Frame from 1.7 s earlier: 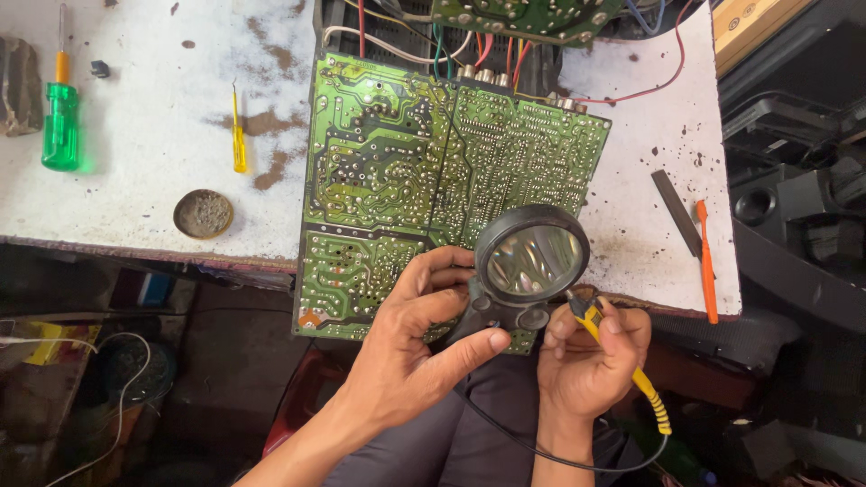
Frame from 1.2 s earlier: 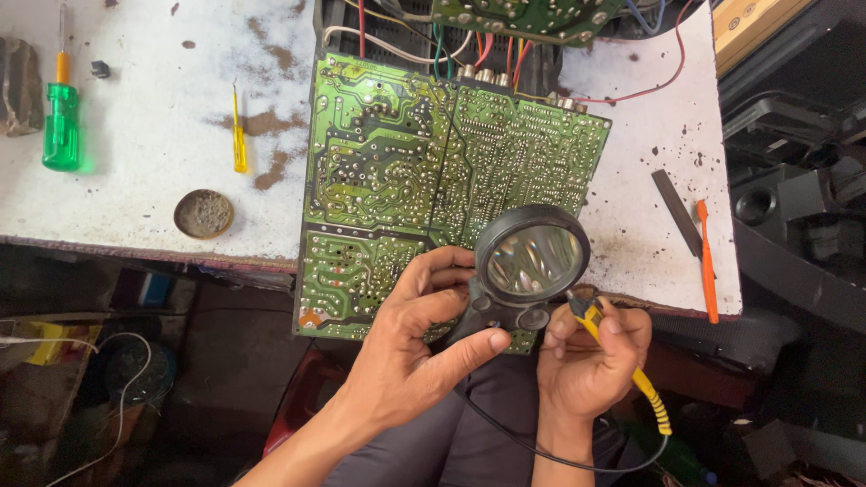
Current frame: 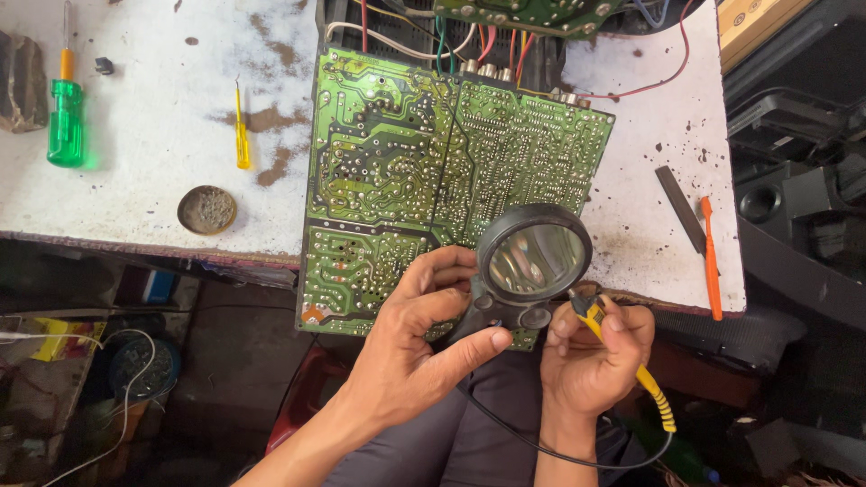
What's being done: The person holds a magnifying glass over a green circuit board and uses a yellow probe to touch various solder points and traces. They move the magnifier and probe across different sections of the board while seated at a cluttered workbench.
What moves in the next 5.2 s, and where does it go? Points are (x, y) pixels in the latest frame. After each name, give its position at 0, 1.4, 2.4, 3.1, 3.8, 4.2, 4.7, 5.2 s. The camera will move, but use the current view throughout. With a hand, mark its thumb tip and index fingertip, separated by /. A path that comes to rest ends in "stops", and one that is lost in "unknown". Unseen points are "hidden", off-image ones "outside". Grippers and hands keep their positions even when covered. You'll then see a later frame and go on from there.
left hand: (503, 346)/(490, 312) (503, 349)/(481, 321) (502, 350)/(485, 322) (503, 350)/(483, 323) (503, 351)/(476, 330) stops

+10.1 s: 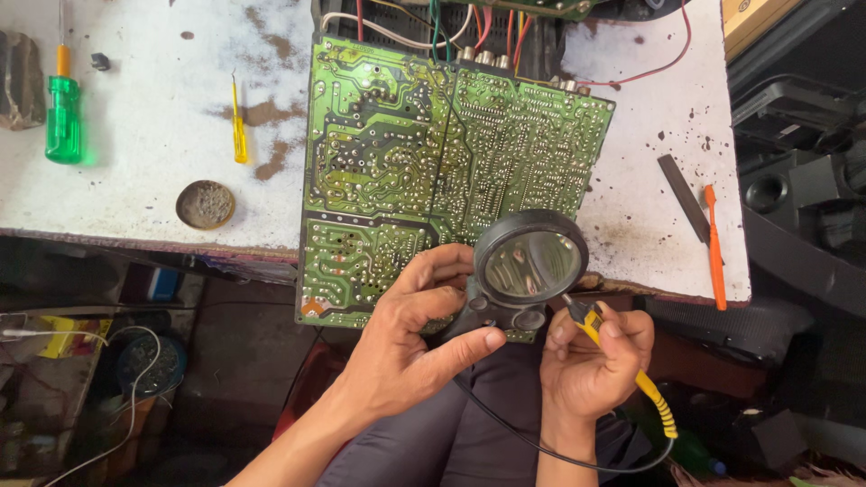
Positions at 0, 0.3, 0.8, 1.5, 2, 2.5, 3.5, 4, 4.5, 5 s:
black magnifying glass: (522, 273) (521, 273) (521, 273) (536, 279) stops
left hand: (497, 345)/(469, 325) (496, 345)/(467, 327) (496, 344)/(466, 326) (513, 351)/(494, 323) (513, 354)/(494, 323) (513, 354)/(497, 323) (514, 352)/(497, 322) stops
right hand: (614, 326)/(609, 326) (615, 327)/(609, 327) (620, 329)/(613, 325) (624, 343)/(617, 340) (619, 336)/(612, 336) (621, 337)/(610, 335) (621, 336)/(612, 335) stops

